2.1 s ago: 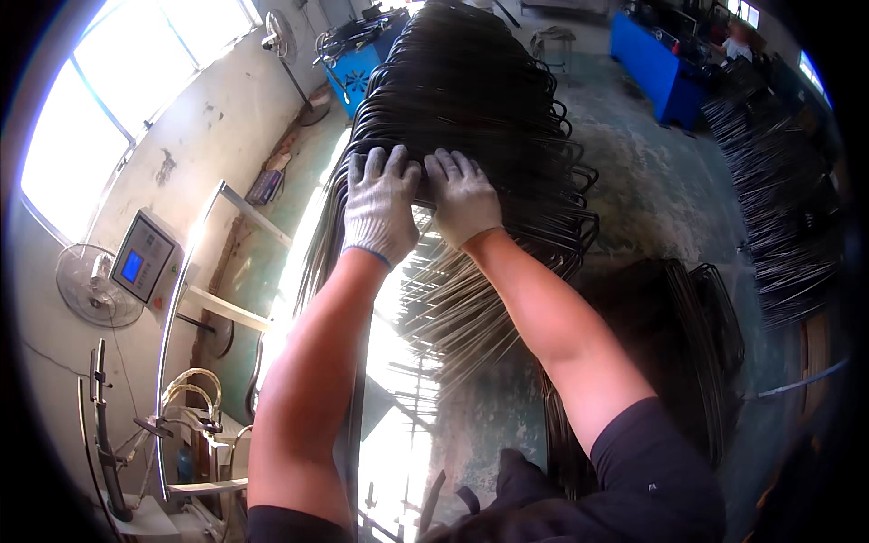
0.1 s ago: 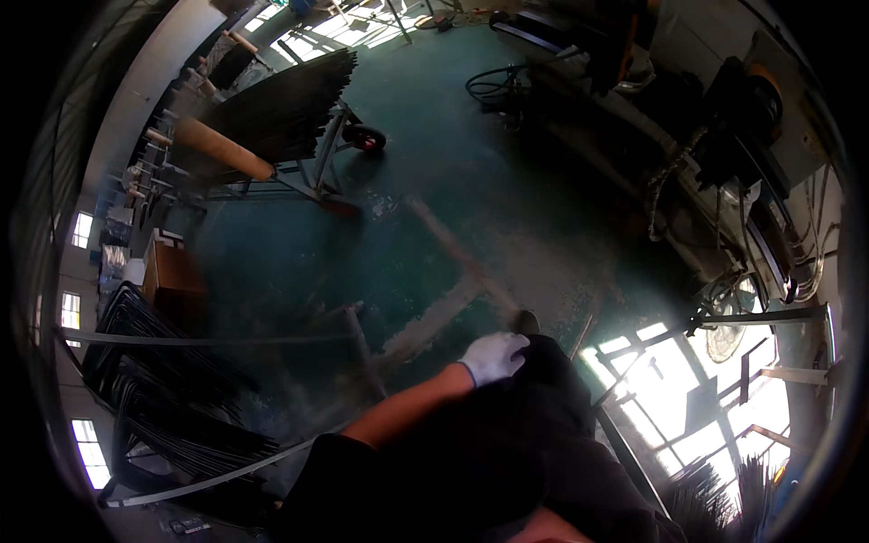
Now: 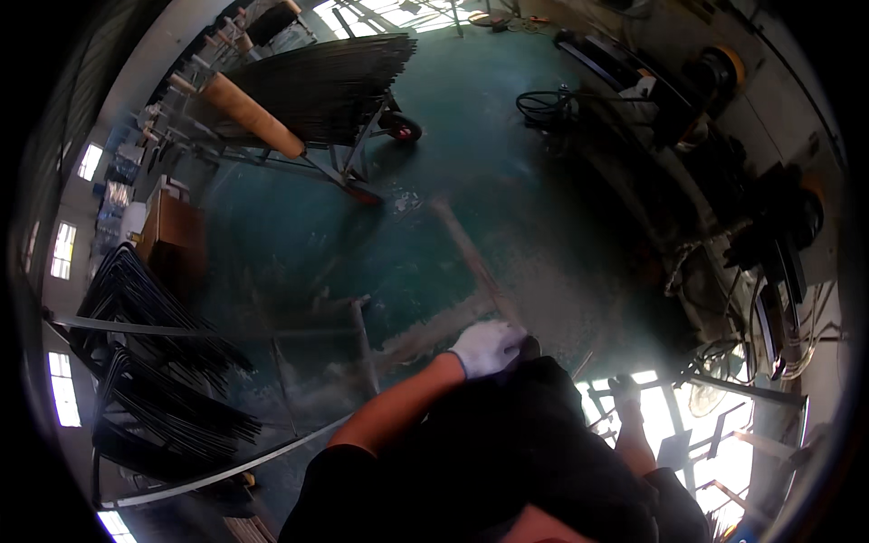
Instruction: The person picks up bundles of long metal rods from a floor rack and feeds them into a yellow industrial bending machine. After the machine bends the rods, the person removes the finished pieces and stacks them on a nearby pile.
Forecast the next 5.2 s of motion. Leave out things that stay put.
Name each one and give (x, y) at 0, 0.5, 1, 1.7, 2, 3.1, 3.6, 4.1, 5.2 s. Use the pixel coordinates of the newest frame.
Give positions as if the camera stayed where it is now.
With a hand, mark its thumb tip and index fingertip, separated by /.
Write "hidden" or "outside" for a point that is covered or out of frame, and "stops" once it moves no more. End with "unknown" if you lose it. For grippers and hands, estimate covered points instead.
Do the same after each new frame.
bundle of dark metal rods: hidden hidden hidden (301, 89) (303, 88) (313, 81) (371, 90) (509, 64) (680, 91)
left hand: (519, 349)/(523, 334) (374, 201)/(374, 197) (359, 156)/(358, 158) (343, 101)/(346, 103) (333, 105)/(335, 104) (314, 89)/(323, 86) (337, 70)/(339, 71) outside (574, 5)/(587, 11)
right hand: (611, 382)/(620, 378) (452, 117)/(469, 103) (332, 99)/(345, 81) (341, 96)/(347, 89) (341, 95)/(349, 93) (393, 85)/(411, 82) (521, 134)/(524, 132) (655, 216)/(658, 211) (762, 186)/(759, 188)

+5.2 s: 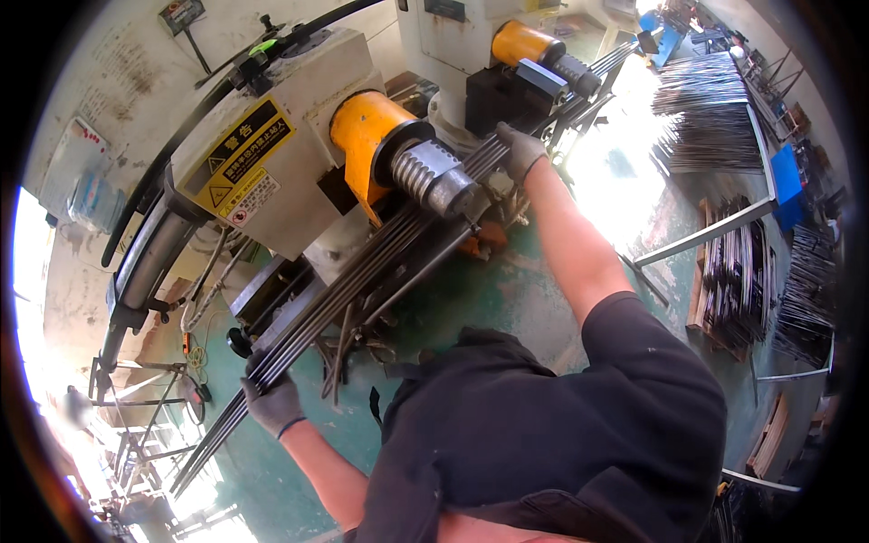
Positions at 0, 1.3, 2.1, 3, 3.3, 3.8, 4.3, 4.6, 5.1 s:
bundle of dark metal rods: (396, 236) (391, 256) (346, 300) (374, 280) (407, 257) (485, 233) (459, 217) (456, 181) (458, 161)
left hand: (242, 378)/(251, 360) (297, 320)/(306, 305) (200, 479)/(202, 466) (196, 462)/(199, 453) (198, 472)/(200, 456) (331, 362)/(339, 350) (365, 311)/(356, 307) (360, 317)/(343, 306) (260, 379)/(263, 354)
right hand: (501, 126)/(497, 129) (489, 143)/(484, 148) (558, 219)/(557, 236) (528, 296)/(525, 299) (520, 274)/(519, 283) (534, 237)/(537, 246) (523, 215)/(523, 225) (528, 167)/(514, 171) (494, 110)/(483, 112)

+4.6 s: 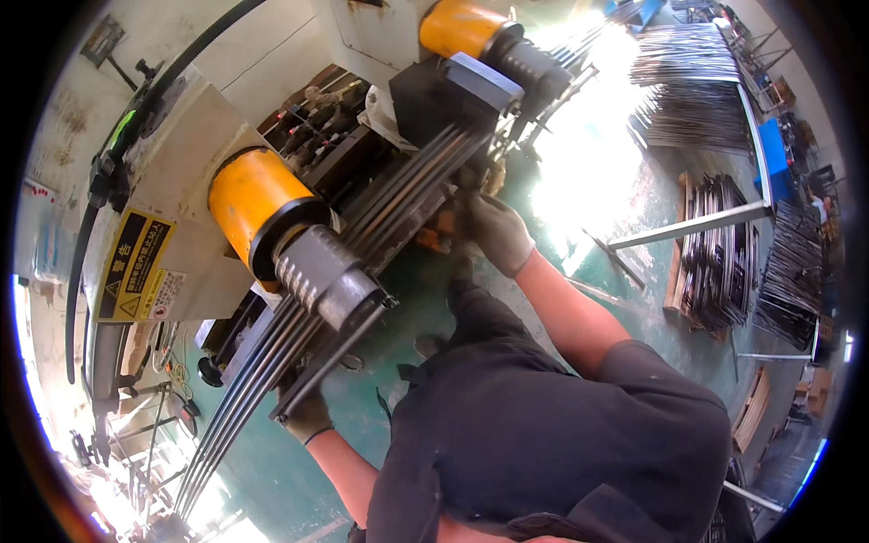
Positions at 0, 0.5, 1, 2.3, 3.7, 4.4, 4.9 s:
bundle of dark metal rods: (394, 204) (378, 210) (386, 197) (419, 198) (416, 203) (420, 204) (414, 208)
left hand: (304, 373)/(286, 362) (224, 450)/(220, 429) (178, 432)/(175, 411) unknown
right hand: (475, 198)/(460, 199) (427, 130)/(411, 135) (424, 134)/(413, 141) (440, 117)/(428, 121) (433, 125)/(425, 127) (432, 143)/(423, 146) (426, 146)/(420, 151)

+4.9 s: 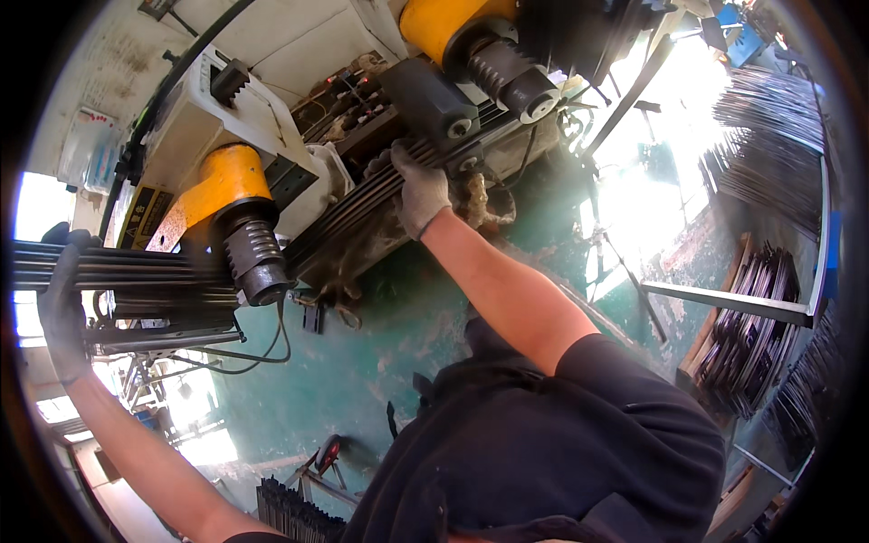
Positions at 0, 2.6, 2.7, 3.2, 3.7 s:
left hand: (74, 253)/(71, 228) (458, 519)/(451, 515) (447, 528)/(441, 525) outside outside
right hand: (399, 148)/(394, 152) (561, 367)/(565, 358) (518, 378)/(523, 367) (337, 518)/(313, 510) (317, 536)/(293, 521)

